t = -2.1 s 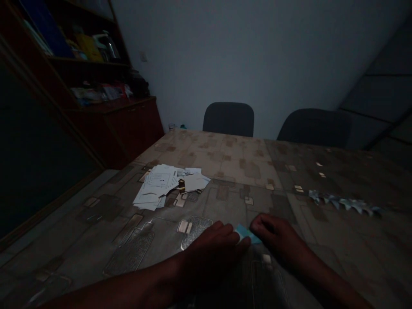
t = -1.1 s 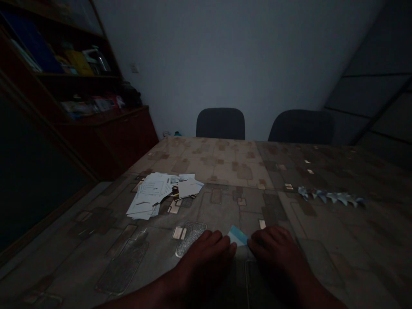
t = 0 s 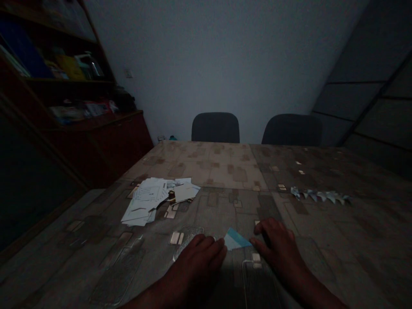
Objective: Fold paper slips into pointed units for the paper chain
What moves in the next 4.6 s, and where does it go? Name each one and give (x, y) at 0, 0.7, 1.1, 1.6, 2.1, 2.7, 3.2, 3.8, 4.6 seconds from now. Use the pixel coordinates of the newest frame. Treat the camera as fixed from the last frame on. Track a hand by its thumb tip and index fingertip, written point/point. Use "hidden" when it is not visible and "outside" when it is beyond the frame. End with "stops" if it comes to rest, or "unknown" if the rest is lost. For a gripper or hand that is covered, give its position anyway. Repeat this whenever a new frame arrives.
blue and white folded paper slip: (234, 239) (233, 240) (234, 240) (235, 239) (237, 235) (236, 237) (236, 237) (238, 237) (232, 230)
left hand: (214, 263)/(228, 253) (214, 267)/(230, 254) (210, 273)/(227, 255) (215, 275)/(228, 255) (230, 261)/(235, 256) (220, 267)/(228, 259) (218, 267)/(228, 260) (215, 261)/(226, 258) (227, 243)/(229, 219)
right hand: (256, 239)/(258, 237) (246, 244)/(247, 245) (240, 243)/(239, 236) (259, 238)/(258, 230) (243, 242)/(246, 244) (245, 241)/(247, 242) (244, 240)/(247, 239) (259, 230)/(257, 233) (246, 237)/(251, 241)

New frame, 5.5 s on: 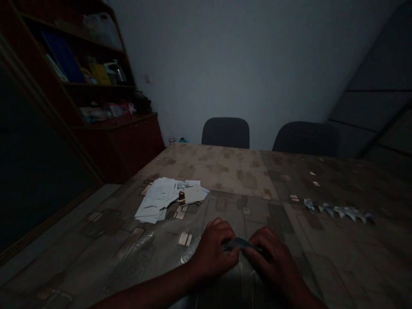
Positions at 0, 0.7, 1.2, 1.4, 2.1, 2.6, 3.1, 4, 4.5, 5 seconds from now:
blue and white folded paper slip: (239, 244) (243, 235) (244, 236) (239, 240) (245, 236) (245, 233) (241, 237) (238, 244) (237, 259) (244, 260)
left hand: (232, 249)/(230, 253) (222, 238)/(226, 244) (228, 240)/(231, 245) (234, 246)/(232, 251) (226, 238)/(230, 245) (229, 234)/(232, 227) (232, 233)/(232, 230) (232, 241)/(235, 247) (230, 253)/(239, 255) (241, 262)/(244, 258)
right hand: (246, 247)/(251, 256) (259, 239)/(258, 247) (254, 240)/(256, 246) (249, 244)/(252, 251) (256, 240)/(263, 250) (255, 241)/(260, 251) (251, 245)/(256, 254) (253, 248)/(255, 255) (259, 252)/(241, 247) (257, 252)/(249, 254)

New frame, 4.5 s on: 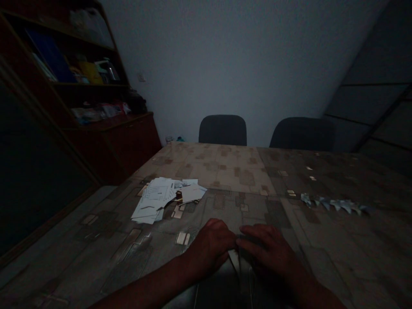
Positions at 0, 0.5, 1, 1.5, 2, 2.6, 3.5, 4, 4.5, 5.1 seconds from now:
blue and white folded paper slip: (235, 256) (242, 256) (248, 260) (248, 264) (244, 255) (242, 254) (244, 256) (249, 254) (250, 255) (246, 254)
left hand: (229, 249)/(238, 251) (240, 258)/(242, 254) (234, 263)/(230, 262) (234, 270)/(230, 268) (230, 258)/(229, 264) (229, 257)/(229, 260) (233, 255)/(234, 257) (248, 271)/(245, 269) (248, 269)/(247, 268) (242, 270)/(242, 273)
right hand: (257, 248)/(239, 244) (255, 248)/(247, 251) (262, 262)/(256, 262) (265, 270)/(263, 275) (253, 257)/(261, 268) (254, 253)/(261, 261) (254, 253)/(260, 259) (264, 240)/(271, 249) (267, 254)/(265, 243) (261, 257)/(257, 241)

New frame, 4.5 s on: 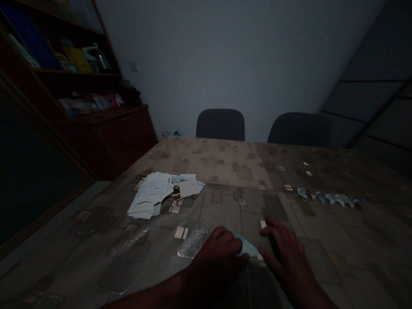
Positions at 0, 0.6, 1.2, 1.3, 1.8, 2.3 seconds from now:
blue and white folded paper slip: (247, 247) (243, 246) (238, 248) stops
left hand: (246, 260)/(245, 259) (240, 262)/(240, 264) (222, 260)/(223, 271) (222, 261)/(224, 270) (220, 263)/(224, 271) (222, 259)/(221, 265)
right hand: (264, 246)/(262, 236) (258, 248)/(254, 234) (243, 250)/(241, 226) (240, 250)/(240, 225) (262, 248)/(258, 225) (257, 247)/(251, 231)

